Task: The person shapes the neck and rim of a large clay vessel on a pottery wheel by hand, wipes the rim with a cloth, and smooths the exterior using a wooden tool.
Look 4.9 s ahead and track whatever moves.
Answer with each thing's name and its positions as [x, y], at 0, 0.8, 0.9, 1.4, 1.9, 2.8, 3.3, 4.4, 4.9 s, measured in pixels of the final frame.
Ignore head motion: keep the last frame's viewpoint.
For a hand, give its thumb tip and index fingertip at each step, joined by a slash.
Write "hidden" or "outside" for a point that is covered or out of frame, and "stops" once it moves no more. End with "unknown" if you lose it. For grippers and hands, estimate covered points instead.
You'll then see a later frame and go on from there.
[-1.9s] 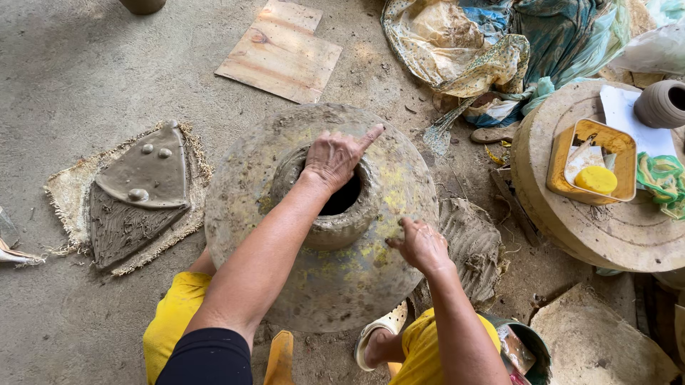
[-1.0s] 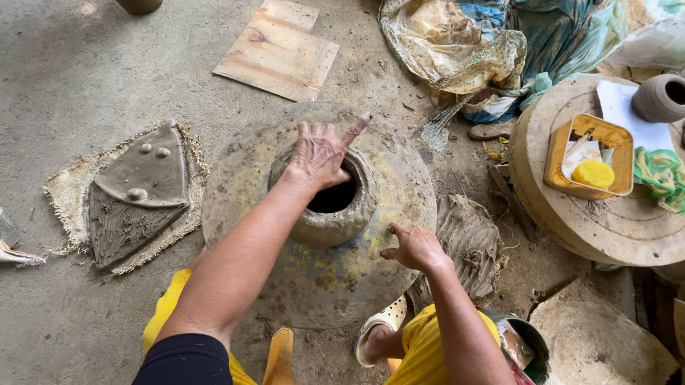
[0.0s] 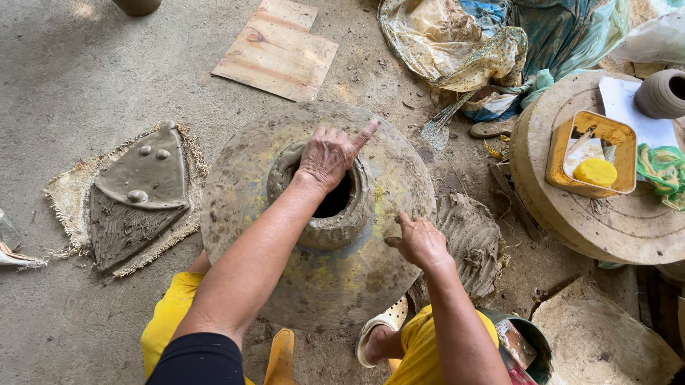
clay vessel: [320, 198] [322, 200] [322, 200] [330, 200] [338, 202] [323, 206] [329, 204] stops
left hand: [347, 147]/[376, 117] [314, 173]/[293, 125] [274, 189]/[226, 168] [314, 225]/[285, 211] [300, 208]/[281, 187] [290, 225]/[267, 200] [306, 221]/[288, 196] [297, 224]/[269, 203] [295, 230]/[271, 205]
right hand: [386, 239]/[400, 211] [402, 237]/[398, 229] [381, 216]/[385, 194] [307, 167]/[310, 177] [310, 202]/[326, 205] [309, 188]/[323, 175] [305, 192]/[315, 182] [323, 169]/[340, 184] [316, 185]/[329, 186]

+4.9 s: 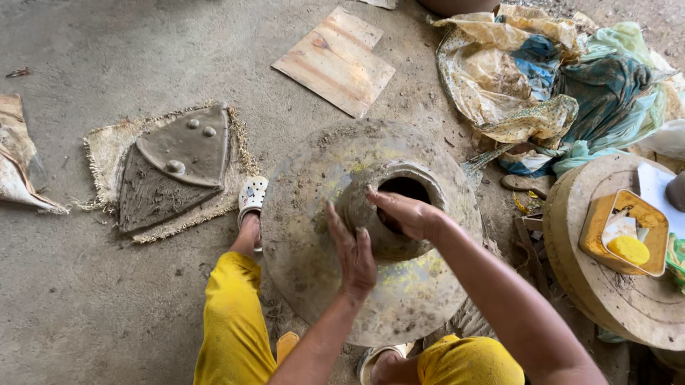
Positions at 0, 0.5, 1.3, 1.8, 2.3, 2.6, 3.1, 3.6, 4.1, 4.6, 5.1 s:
left hand: [360, 226]/[335, 195] [366, 218]/[346, 188] [357, 216]/[349, 189] [345, 204]/[334, 173] [356, 215]/[344, 187] [348, 213]/[325, 186] [358, 219]/[342, 190] [362, 227]/[342, 197] [361, 230]/[339, 196] [360, 237]/[338, 199] [274, 202]/[228, 192]
right hand: [375, 188]/[377, 193] [367, 201]/[361, 192] [376, 173]/[366, 185] [378, 186]/[381, 185] [366, 190]/[370, 188] [370, 193]/[381, 189] [363, 211]/[363, 211] [365, 206]/[361, 211] [371, 201]/[365, 209] [366, 219]/[370, 224] [436, 158]/[418, 160]

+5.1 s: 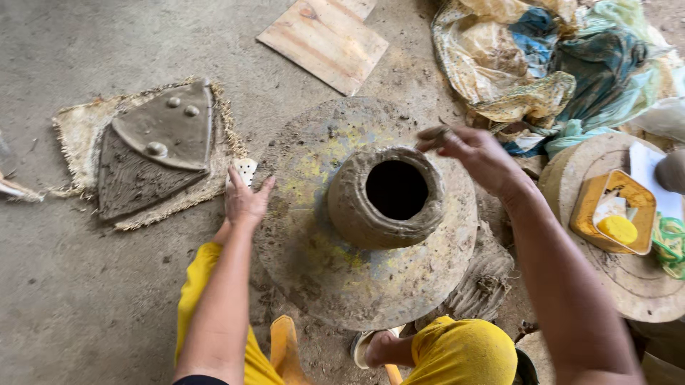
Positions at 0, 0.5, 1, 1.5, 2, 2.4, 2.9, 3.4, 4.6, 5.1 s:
clay vessel: [385, 198] [385, 198] [385, 198] [385, 198] [385, 198] [379, 178] [364, 175] stops
paint-stained pottery wheel: [365, 214] [368, 197] [378, 197] [378, 197] [378, 197] [359, 200] [347, 198] stops
left hand: [272, 179]/[225, 168] [270, 200]/[235, 202] [325, 330]/[318, 310] [317, 357]/[308, 332] [319, 320]/[327, 310] [271, 236]/[257, 234] [304, 257]/[300, 253] [303, 221]/[303, 210] [284, 249]/[268, 247] [333, 316]/[335, 302]
right hand: [443, 133]/[422, 136] [443, 187]/[449, 173] [559, 344]/[562, 341] [479, 365]/[478, 368] [527, 339]/[517, 328] [407, 165]/[450, 124] [409, 153]/[419, 112] [408, 159]/[419, 114] [401, 158]/[412, 105] [402, 159]/[412, 104]

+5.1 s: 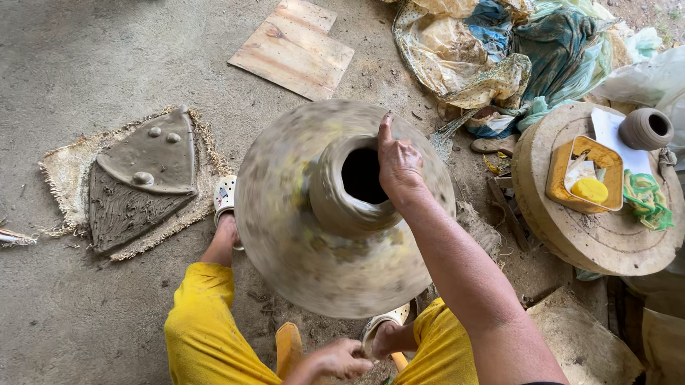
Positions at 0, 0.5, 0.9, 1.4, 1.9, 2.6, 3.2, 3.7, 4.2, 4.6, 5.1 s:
clay vessel: [360, 186] [357, 187] [358, 185] [357, 188] [356, 187] [357, 186] [355, 189] [354, 185] [355, 185] [356, 184] [347, 179]
left hand: [355, 324]/[353, 310] [256, 226]/[228, 225] [245, 229]/[218, 227] [245, 219]/[212, 218] [346, 302]/[327, 300] [246, 205]/[227, 197] [376, 336]/[356, 327] [379, 352]/[370, 342] [378, 353]/[371, 342] [376, 347]/[368, 337] [365, 345]/[359, 330]
right hand: [392, 164]/[393, 113] [391, 166]/[392, 113] [392, 164]/[393, 118] [394, 169]/[395, 119] [395, 166]/[394, 119] [396, 165]/[398, 118] [396, 165]/[401, 120] [395, 167]/[402, 121] [392, 176]/[405, 127] [390, 175]/[407, 131] [409, 156]/[443, 116]

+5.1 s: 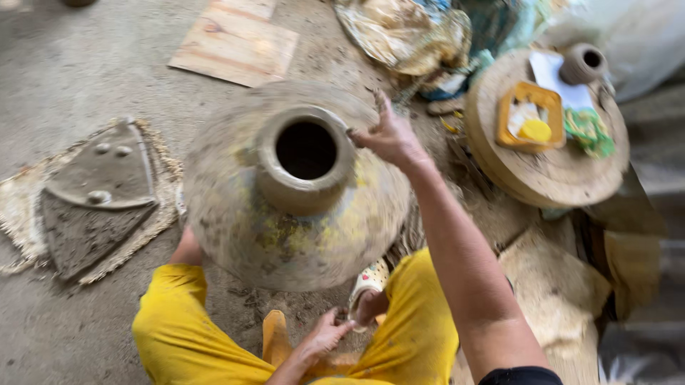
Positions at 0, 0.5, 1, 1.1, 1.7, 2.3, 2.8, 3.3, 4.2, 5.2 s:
red patterned cloth: hidden [509, 320] [509, 320] [509, 320] [509, 320] [495, 330] [560, 343] hidden hidden [523, 313]
left hand: [352, 325]/[346, 313] [327, 332]/[321, 323] [340, 334]/[332, 324] [342, 332]/[333, 322] [337, 337]/[329, 324] [339, 335]/[332, 326] [338, 334]/[329, 324] [333, 346]/[323, 330] [330, 349]/[319, 336] [414, 266]/[421, 238]
right hand: [354, 135]/[382, 90] [494, 265]/[495, 276] [447, 325]/[451, 319] [463, 293]/[456, 295] [466, 304]/[481, 296] [499, 344]/[488, 332] [578, 356]/[599, 354] [451, 312]/[450, 312] [449, 301]/[448, 308] [496, 317]/[504, 306]

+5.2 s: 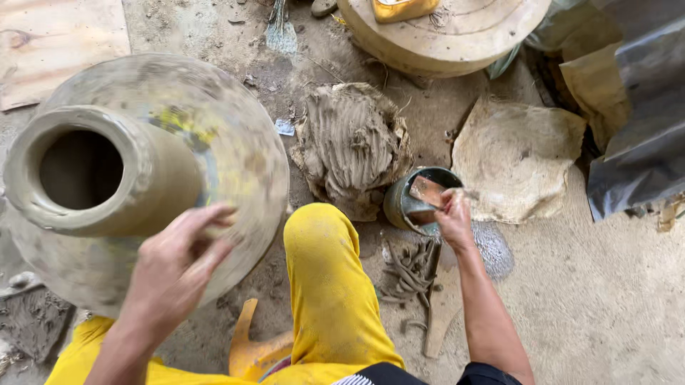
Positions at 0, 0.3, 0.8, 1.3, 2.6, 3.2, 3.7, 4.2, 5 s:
clay vessel: [102, 171] [102, 171] [102, 171] [102, 171] [102, 171] [102, 171] [102, 171] [102, 171] [139, 180]
paint-stained pottery wheel: [148, 186] [148, 186] [148, 186] [148, 186] [148, 186] [148, 186] [204, 186] [207, 182] [228, 185]
red patterned cloth: [449, 199] [491, 202] [514, 193] [488, 192] [485, 160] [419, 108] outside [66, 125] [111, 90]
left hand: [228, 245]/[227, 209] [467, 218]/[482, 173] [514, 197]/[522, 196] [566, 158]/[569, 140] [586, 73]/[597, 49] [98, 134]/[25, 109] [156, 290]/[144, 302] [121, 274]/[91, 293] [202, 281]/[182, 307]
right hand: [437, 210]/[441, 196] [485, 204]/[518, 185] [465, 213]/[460, 218] [435, 215]/[426, 202] [443, 222]/[439, 208] [453, 57]/[440, 24] outside [38, 60]/[19, 28] [157, 128]/[150, 116]

